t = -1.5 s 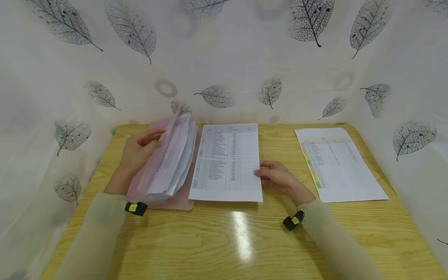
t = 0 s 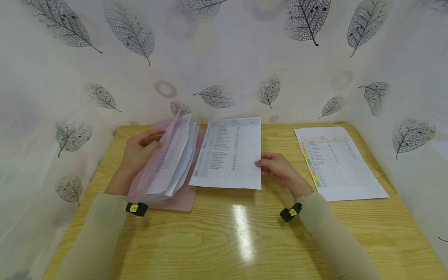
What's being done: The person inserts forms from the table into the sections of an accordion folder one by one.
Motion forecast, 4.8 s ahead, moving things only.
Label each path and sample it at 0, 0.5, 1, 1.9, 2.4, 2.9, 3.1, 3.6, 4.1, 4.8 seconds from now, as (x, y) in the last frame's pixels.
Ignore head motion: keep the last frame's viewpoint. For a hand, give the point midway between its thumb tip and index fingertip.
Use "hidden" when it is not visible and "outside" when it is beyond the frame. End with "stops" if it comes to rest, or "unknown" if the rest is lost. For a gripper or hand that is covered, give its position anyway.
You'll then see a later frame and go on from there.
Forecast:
white form with gray printed table: (229, 153) (224, 159) (225, 160) (220, 163) (224, 165) (224, 159) (225, 155) (221, 153) (221, 153) (216, 154)
right hand: (254, 160) (249, 166) (250, 166) (246, 169) (249, 171) (249, 166) (248, 163) (244, 163) (243, 166) (237, 162)

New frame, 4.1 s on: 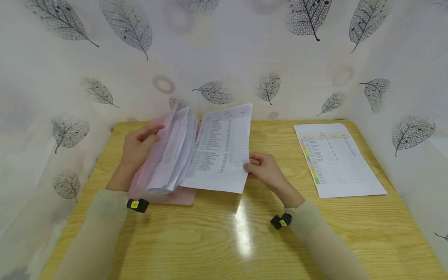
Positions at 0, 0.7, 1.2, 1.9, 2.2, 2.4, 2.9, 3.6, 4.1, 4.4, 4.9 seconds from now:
white form with gray printed table: (220, 150) (215, 151) (211, 152) (200, 159) (199, 160) (198, 161) (197, 163) (193, 166) (193, 166) (189, 168) (186, 170)
right hand: (243, 163) (237, 159) (232, 162) (218, 166) (212, 166) (210, 167) (202, 168) (194, 168) (199, 165) (195, 167) (192, 167)

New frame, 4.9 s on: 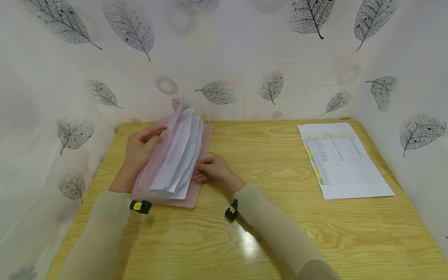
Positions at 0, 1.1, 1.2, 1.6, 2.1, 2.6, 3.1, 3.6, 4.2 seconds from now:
white form with yellow, green and orange highlights: (343, 159) (343, 159) (343, 159) (343, 159) (343, 159) (343, 159) (343, 159) (343, 157) (334, 156)
right hand: (195, 168) (203, 164) (208, 162) (243, 152) (289, 149) (332, 151) (364, 155) (372, 159) (367, 163)

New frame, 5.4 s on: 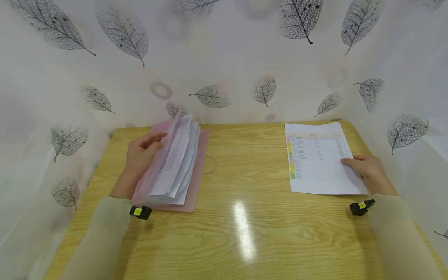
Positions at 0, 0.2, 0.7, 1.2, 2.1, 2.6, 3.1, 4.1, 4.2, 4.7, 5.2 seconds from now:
white form with yellow, green and orange highlights: (314, 160) (312, 161) (292, 160) (276, 162) (248, 157) (236, 156) (230, 155) (227, 155) (225, 155) (225, 153) (220, 155)

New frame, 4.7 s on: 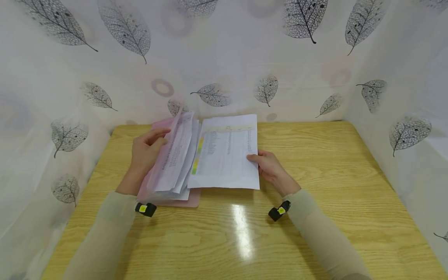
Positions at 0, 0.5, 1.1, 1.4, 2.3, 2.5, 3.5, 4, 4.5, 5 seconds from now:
white form with yellow, green and orange highlights: (226, 152) (221, 154) (221, 158) (218, 157) (223, 154) (222, 153) (212, 154) (203, 158) (199, 161) (197, 161)
right hand: (246, 154) (242, 155) (242, 157) (239, 157) (244, 154) (244, 155) (230, 155) (217, 157) (206, 160) (201, 160)

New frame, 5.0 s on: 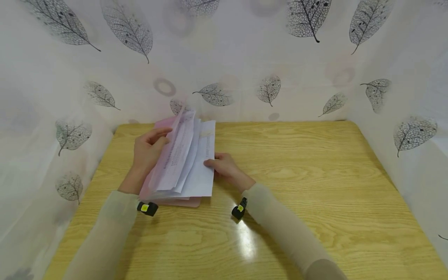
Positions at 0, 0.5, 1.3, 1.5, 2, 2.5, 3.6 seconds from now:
left hand: (167, 134) (167, 133) (166, 133) (166, 133) (167, 133) (168, 133) (199, 155)
right hand: (203, 160) (199, 160) (207, 163) (203, 163) (196, 163) (196, 164) (223, 157)

